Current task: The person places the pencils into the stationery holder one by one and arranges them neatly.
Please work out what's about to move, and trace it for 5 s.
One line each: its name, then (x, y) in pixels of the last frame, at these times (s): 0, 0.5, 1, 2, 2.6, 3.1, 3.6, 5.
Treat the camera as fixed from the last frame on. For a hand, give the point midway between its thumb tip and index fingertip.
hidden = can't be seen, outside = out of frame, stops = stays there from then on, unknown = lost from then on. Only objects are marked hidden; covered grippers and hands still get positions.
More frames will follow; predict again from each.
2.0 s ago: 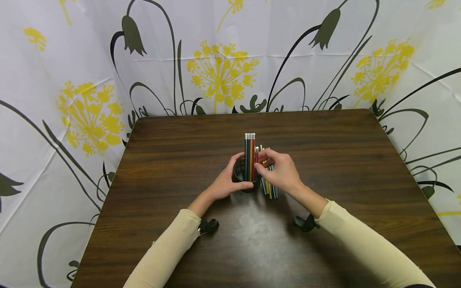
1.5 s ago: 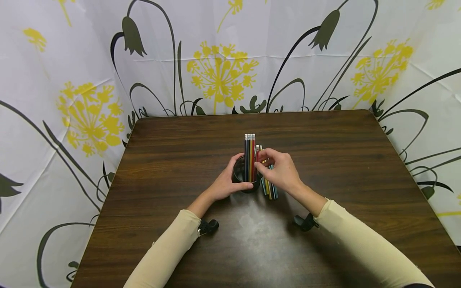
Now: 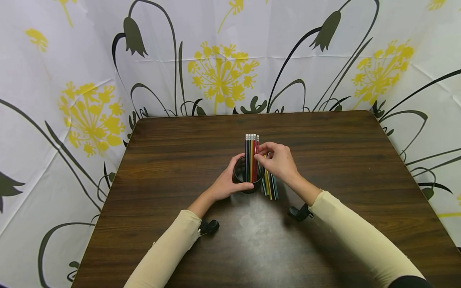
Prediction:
teal pencil: (276, 186) (276, 186) (276, 186) (276, 186) (276, 179) (278, 178) (276, 150) (237, 165)
right hand: (247, 154) (247, 153) (248, 152) (263, 161) (266, 163) (268, 163) (272, 135) (235, 161)

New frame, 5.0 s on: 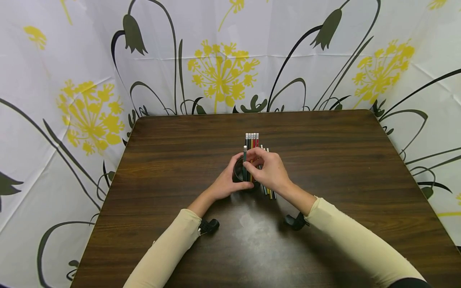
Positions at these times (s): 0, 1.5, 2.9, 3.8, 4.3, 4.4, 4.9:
right hand: (236, 160) (235, 159) (236, 152) (236, 153) (254, 140) (258, 141) (260, 160)

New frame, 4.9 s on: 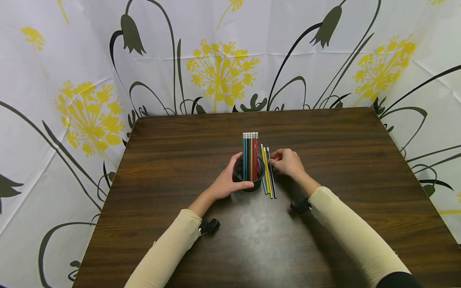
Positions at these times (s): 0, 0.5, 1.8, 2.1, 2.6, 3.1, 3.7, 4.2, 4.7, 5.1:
dark purple pencil: (272, 173) (272, 173) (280, 152) (278, 135) (257, 156) (252, 163) (251, 163) (252, 161) stops
right hand: (260, 160) (261, 163) (270, 140) (270, 126) (248, 149) (244, 160) (243, 161) (242, 159) stops

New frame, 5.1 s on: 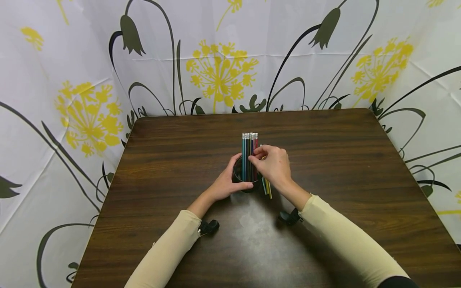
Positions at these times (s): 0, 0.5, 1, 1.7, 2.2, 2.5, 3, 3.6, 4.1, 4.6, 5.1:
yellow pencil: (269, 189) (269, 189) (269, 189) (269, 189) (266, 173) (268, 173) (270, 174) (277, 172) (279, 152) (264, 149) (250, 161)
right hand: (242, 156) (242, 155) (243, 155) (258, 158) (256, 164) (257, 164) (262, 164) (267, 161) (273, 141) (260, 139) (242, 157)

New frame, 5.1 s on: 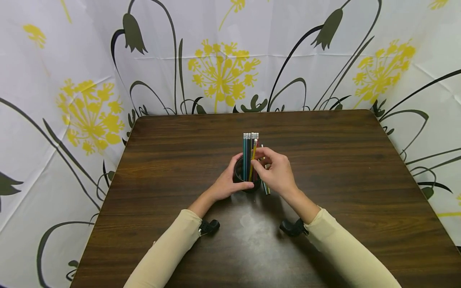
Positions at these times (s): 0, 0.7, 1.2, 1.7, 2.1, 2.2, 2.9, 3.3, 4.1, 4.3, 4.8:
yellow pencil: (269, 189) (269, 189) (269, 189) (269, 189) (269, 189) (269, 189) (269, 189) (269, 189) (266, 169) (268, 170) (271, 169)
right hand: (244, 157) (241, 158) (240, 157) (241, 156) (241, 156) (241, 155) (241, 156) (255, 144) (256, 160) (258, 160) (261, 160)

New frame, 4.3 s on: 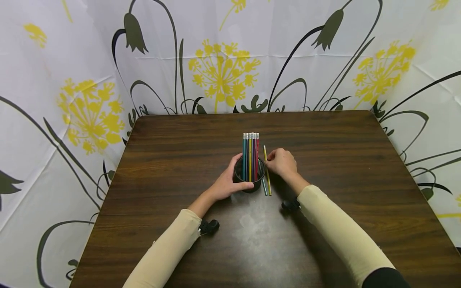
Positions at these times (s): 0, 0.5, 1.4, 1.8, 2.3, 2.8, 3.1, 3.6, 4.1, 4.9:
yellow pencil: (268, 170) (271, 170) (273, 138) (256, 153) (248, 162) (247, 163) (246, 162) (246, 161) stops
right hand: (258, 160) (261, 160) (264, 130) (248, 147) (239, 161) (238, 163) (238, 162) (237, 160) stops

